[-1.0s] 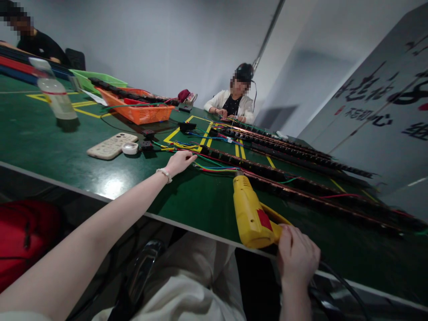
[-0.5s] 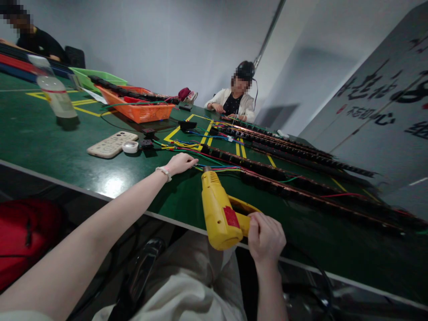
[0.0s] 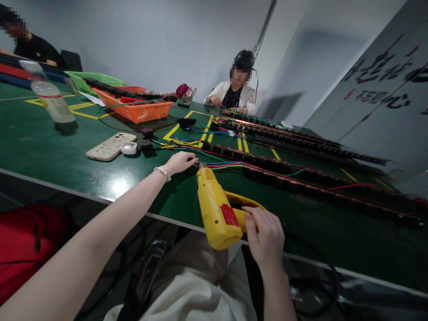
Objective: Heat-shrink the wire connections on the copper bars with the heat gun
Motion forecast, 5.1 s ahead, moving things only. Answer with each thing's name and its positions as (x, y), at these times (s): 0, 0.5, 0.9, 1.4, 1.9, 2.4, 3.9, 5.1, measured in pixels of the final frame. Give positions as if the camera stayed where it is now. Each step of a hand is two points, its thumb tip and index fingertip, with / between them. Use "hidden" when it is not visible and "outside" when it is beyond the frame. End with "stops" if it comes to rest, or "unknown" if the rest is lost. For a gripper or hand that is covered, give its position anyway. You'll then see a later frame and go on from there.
yellow heat gun: (219, 212) (259, 215) (265, 214) (237, 214) (212, 214) (243, 216) (210, 212) (249, 217)
right hand: (248, 215)/(242, 211) (291, 221)/(280, 220) (298, 225)/(287, 222) (268, 220)/(260, 219) (244, 214)/(238, 215) (276, 221)/(266, 219) (241, 211)/(236, 215) (279, 224)/(273, 224)

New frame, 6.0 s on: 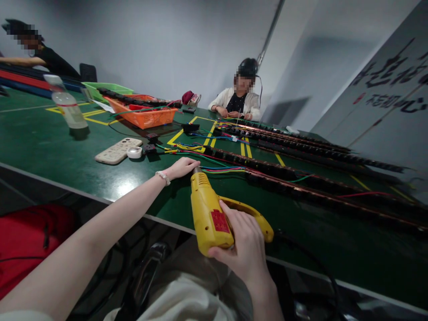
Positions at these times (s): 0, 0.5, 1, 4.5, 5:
yellow heat gun: (212, 218) (248, 219) (272, 222) (249, 215) (245, 215)
right hand: (205, 245)/(219, 203) (247, 243)/(257, 208) (300, 236)/(294, 226) unknown

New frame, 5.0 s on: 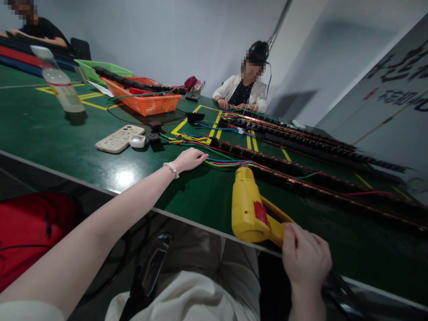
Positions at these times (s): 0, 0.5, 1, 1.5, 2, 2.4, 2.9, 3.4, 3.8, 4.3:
yellow heat gun: (252, 210) (218, 212) (237, 212) (262, 210) (231, 206) (208, 203) (214, 207) (257, 209) (258, 209) (223, 210)
right hand: (288, 228)/(281, 226) (261, 218)/(253, 221) (283, 225)/(272, 224) (311, 234)/(299, 228) (275, 224)/(267, 223) (250, 211)/(242, 213) (247, 216)/(243, 209) (293, 225)/(286, 222) (295, 228)/(290, 230) (259, 220)/(254, 223)

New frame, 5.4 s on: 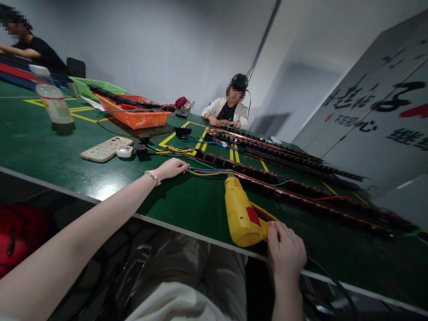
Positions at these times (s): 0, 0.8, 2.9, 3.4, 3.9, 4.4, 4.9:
yellow heat gun: (245, 214) (201, 216) (223, 218) (223, 218) (223, 218) (222, 217) (193, 215)
right hand: (271, 225)/(268, 225) (231, 221)/(228, 227) unknown

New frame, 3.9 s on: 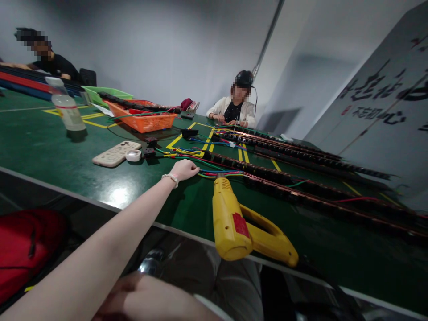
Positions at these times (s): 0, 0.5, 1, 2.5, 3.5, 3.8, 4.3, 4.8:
yellow heat gun: (233, 223) (233, 222) (203, 219) (209, 220) (252, 218) (248, 217) (207, 217) (203, 215)
right hand: outside/(101, 301) (273, 237)/(264, 229) (240, 221)/(234, 225) (250, 226)/(242, 228) (290, 236)/(284, 233) (282, 233)/(280, 236) (242, 224)/(239, 232) (238, 220)/(234, 225)

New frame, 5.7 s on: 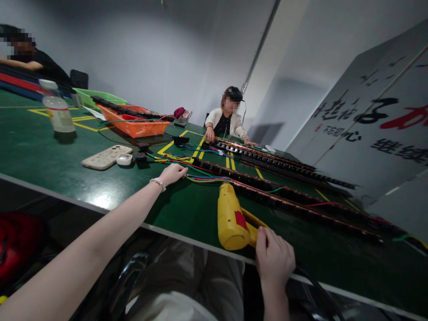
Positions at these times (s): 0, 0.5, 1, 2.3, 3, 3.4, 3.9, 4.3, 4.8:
yellow heat gun: (233, 218) (204, 219) (186, 215) (238, 218) (198, 216) (186, 213) (217, 219) (235, 217) (229, 218)
right hand: (261, 230)/(259, 234) (233, 228)/(231, 235) (205, 226)/(211, 208) (239, 245)/(256, 224) (196, 246)/(219, 221) (184, 242)/(208, 215) (221, 246)/(235, 222) (238, 243)/(254, 224) (227, 245)/(247, 226)

